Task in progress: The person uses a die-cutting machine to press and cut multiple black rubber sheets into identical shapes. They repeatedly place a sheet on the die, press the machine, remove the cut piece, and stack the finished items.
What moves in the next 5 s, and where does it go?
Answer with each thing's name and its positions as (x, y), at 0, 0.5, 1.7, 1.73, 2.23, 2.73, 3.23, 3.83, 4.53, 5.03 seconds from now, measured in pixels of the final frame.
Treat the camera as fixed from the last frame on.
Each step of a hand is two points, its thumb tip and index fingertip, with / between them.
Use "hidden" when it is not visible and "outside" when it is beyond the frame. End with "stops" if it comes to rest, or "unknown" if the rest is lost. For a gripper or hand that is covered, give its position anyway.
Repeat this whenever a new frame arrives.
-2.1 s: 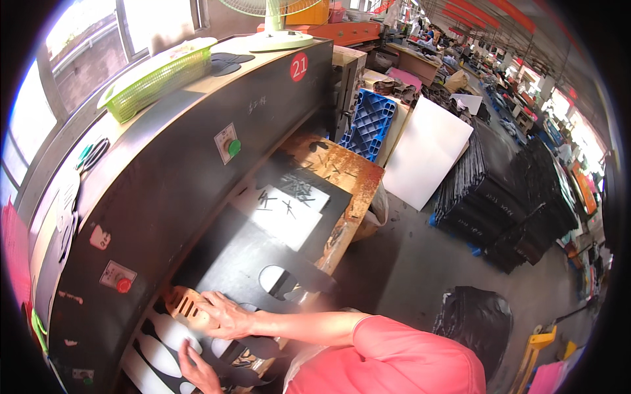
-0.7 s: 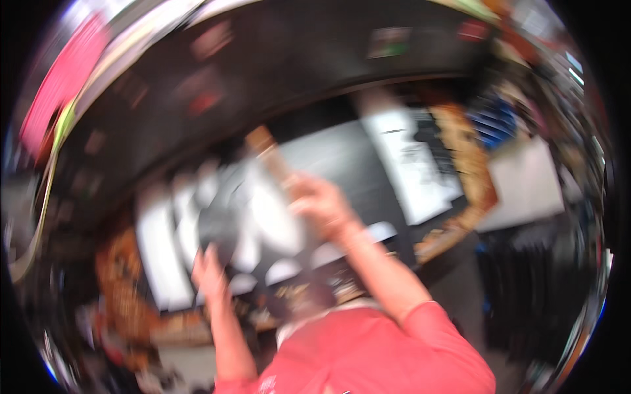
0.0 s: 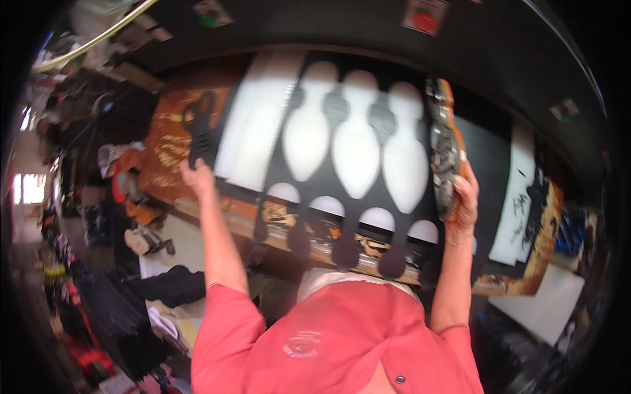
orange cutting die: (446, 148) (452, 145) (442, 188) (442, 188) (442, 188) (442, 188) (442, 188) (411, 254) (427, 282) (436, 289)
large black rubber sheet: (380, 163) (380, 163) (382, 160) (381, 162) (378, 180) (373, 175) (369, 207) (362, 258) stops
white cutting board: (375, 153) (375, 153) (399, 165) (398, 167) (400, 184) (394, 178) (380, 204) (365, 254) stops
black slotted rubber cutout: (201, 130) (186, 245) stops
black slotted rubber cutout: hidden hidden hidden hidden hidden hidden hidden hidden (408, 322) (374, 303)
left hand: (194, 159)/(180, 161) (293, 150)/(285, 131) (380, 240)/(379, 242) (380, 239)/(379, 241) (382, 230)/(374, 230) (379, 223)/(370, 222) (366, 275)/(361, 277) (381, 273)/(388, 259) (417, 301)/(412, 301) (327, 276)/(331, 275)
right hand: (456, 179)/(452, 149) (434, 190)/(452, 161) (535, 204)/(530, 205) (552, 213)/(546, 213) (490, 243)/(486, 247) (484, 238)/(481, 245) (473, 279)/(468, 283) (389, 292)/(411, 267) (419, 316)/(434, 277) (437, 323)/(443, 283)

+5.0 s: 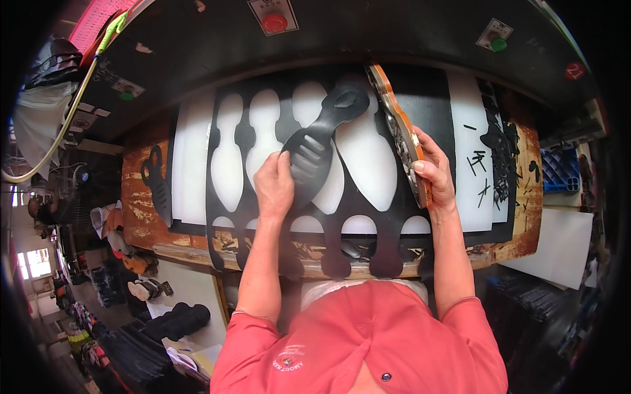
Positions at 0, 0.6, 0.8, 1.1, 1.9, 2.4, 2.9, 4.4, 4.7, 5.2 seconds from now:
orange cutting die: (399, 136) (425, 147) (418, 145) (425, 160) (425, 160) (425, 160) (426, 136) hidden hidden hidden
large black rubber sheet: (330, 163) (330, 163) (330, 163) (330, 163) (330, 163) (330, 163) (332, 178) (334, 201) (339, 199) (340, 199)
white cutting board: (330, 151) (330, 151) (330, 151) (330, 151) (330, 151) (330, 151) (330, 151) (345, 179) (351, 181) (358, 176)
black slotted rubber cutout: (320, 143) (270, 175) (284, 190) (333, 203) (208, 159) (156, 178) (155, 194) stops
left hand: (278, 157)/(286, 164) (246, 202)/(253, 191) (259, 218)/(269, 196) (280, 252)/(301, 228) (174, 180)/(175, 181) (154, 189)/(145, 191) (218, 169)/(210, 157) (356, 238)/(353, 238) (362, 237)/(353, 240) (365, 235)/(350, 241)
right hand: (418, 165)/(406, 129) (418, 198)/(433, 160) (405, 186)/(418, 151) (316, 176)/(314, 145) (456, 139)/(444, 135) (468, 170)/(490, 149) (416, 187)/(435, 151) (492, 210)/(490, 208) (466, 220)/(466, 223) (466, 221)/(466, 216)

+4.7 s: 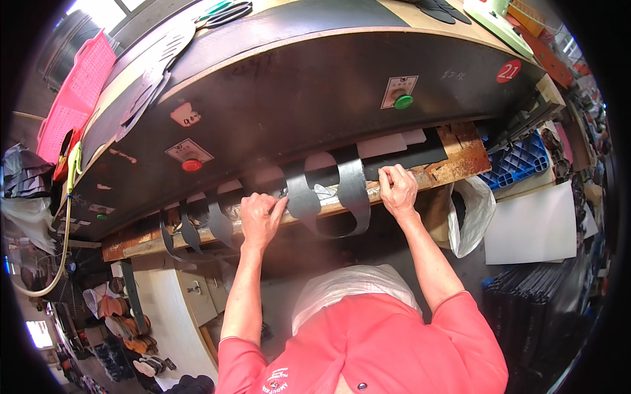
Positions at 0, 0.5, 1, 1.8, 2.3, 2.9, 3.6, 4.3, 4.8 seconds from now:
orange cutting die: hidden hidden (318, 157) (306, 174) (315, 170) (384, 169) (327, 182) (324, 177) (325, 202)
large black rubber sheet: (271, 187) (269, 185) (265, 202) (260, 213) stops
white cutting board: (281, 173) (283, 168) (274, 189) (272, 198) stops
black slotted rubber cutout: hidden hidden hidden hidden (312, 181) (396, 171) hidden hidden (312, 202)
left hand: (285, 202)/(278, 207) (288, 202)/(277, 210) (289, 244)/(281, 251) (276, 259)/(277, 254) (298, 196)/(291, 177) (297, 198)/(292, 181) (315, 214)/(305, 193) (303, 215)/(300, 197) (327, 233)/(320, 209)
right hand: (382, 172)/(383, 175) (381, 171)/(380, 168) (353, 149)/(348, 133) (305, 220)/(315, 182) (329, 200)/(330, 166) (426, 186)/(395, 156) (325, 204)/(342, 174) (316, 217)/(334, 179) (329, 227)/(333, 194)

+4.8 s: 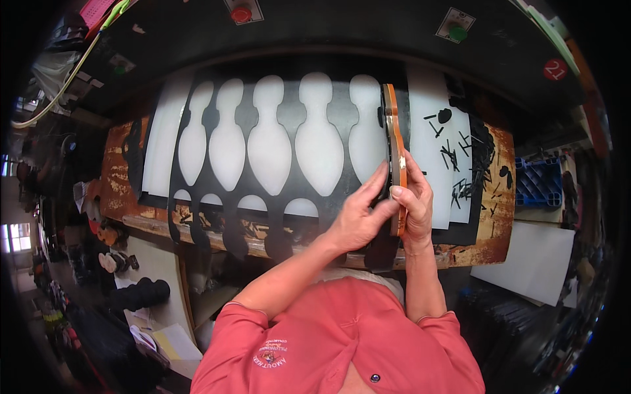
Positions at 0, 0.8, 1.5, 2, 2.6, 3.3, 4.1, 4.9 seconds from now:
orange cutting die: (395, 158) (377, 143) (385, 144) (379, 143) (356, 161) (219, 123) (222, 133) hidden
large black rubber sheet: (286, 158) (286, 158) (286, 158) (290, 151) (276, 157) (254, 148) (254, 148) (305, 193)
white cutting board: (301, 143) (301, 143) (301, 143) (301, 143) (301, 143) (301, 143) (301, 143) (317, 148)
black slotted rubber cutout: (385, 153) (215, 148) (128, 159) stops
left hand: (388, 194)/(379, 165) (214, 169)/(216, 154) (180, 134)/(184, 126) (303, 100)/(295, 96) (301, 199)/(298, 199) (193, 137)/(194, 125) (202, 141)/(203, 131) (248, 208)/(244, 213)
right hand: (398, 188)/(398, 153) (384, 195)/(396, 153) (393, 198)/(407, 157) (378, 196)/(397, 157) (366, 210)/(387, 164) (237, 173)/(234, 134) (259, 193)/(252, 146) (449, 165)/(445, 171)

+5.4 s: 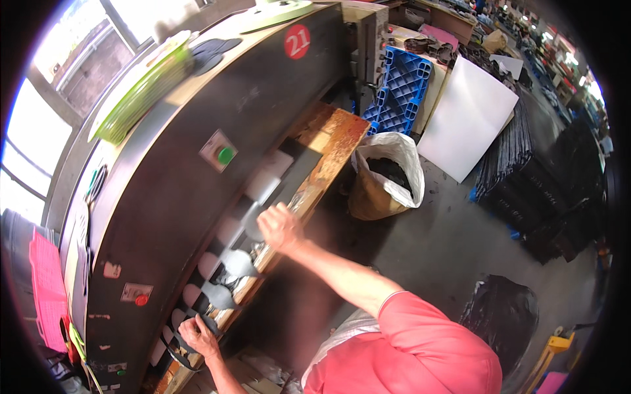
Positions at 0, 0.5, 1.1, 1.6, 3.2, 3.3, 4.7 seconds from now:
orange cutting die: hidden hidden hidden (172, 306) (158, 283) (158, 283) (177, 271)
large black rubber sheet: (219, 271) (225, 259) (226, 265) (218, 279) (212, 274) stops
white cutting board: (215, 258) (212, 256) (211, 265) (223, 269) (238, 277) stops
black slotted rubber cutout: hidden hidden hidden hidden (142, 308) (140, 313) (135, 350)
left hand: (197, 317)/(196, 321) (227, 281)/(226, 288) (226, 284)/(225, 291) (263, 284)/(258, 287) (170, 314)/(169, 310) (167, 322)/(166, 320) (205, 332)/(202, 329)
right hand: (262, 222)/(267, 225) (263, 238)/(260, 234) (266, 244)/(259, 239) (297, 227)/(295, 226) (166, 284)/(172, 273) (166, 283)/(173, 272) (205, 281)/(185, 270)

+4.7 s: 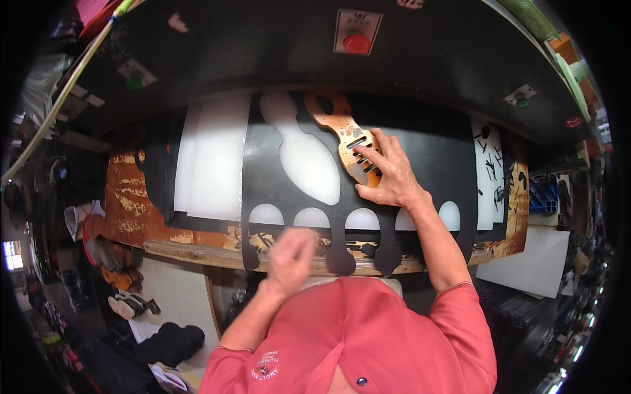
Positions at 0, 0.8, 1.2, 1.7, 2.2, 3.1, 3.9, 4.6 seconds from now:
orange cutting die: (348, 138) hidden hidden hidden (359, 165) (364, 141) (368, 158) (389, 149)
large black rubber sheet: (357, 172) (366, 195) (366, 201) (365, 202) (356, 191) (346, 174) stops
white cutting board: (340, 160) (346, 163) (350, 168) (345, 172) (344, 175) (330, 166) stops
black slotted rubber cutout: hidden hidden hidden hidden hidden (346, 138) (304, 158) (169, 147)
left hand: (308, 239)/(309, 233) (322, 229)/(321, 227) (323, 225)/(316, 225) (322, 226)/(315, 226) (322, 238)/(316, 238) (328, 155)/(314, 138) (294, 191)/(297, 178) (166, 176)/(156, 168)
right hand: (364, 183)/(358, 149) (523, 174)/(518, 175) (433, 226)/(435, 234) (430, 228)/(432, 233) (439, 224)/(439, 227) (387, 175)/(377, 143) (389, 185)/(379, 158) (406, 193)/(403, 155)

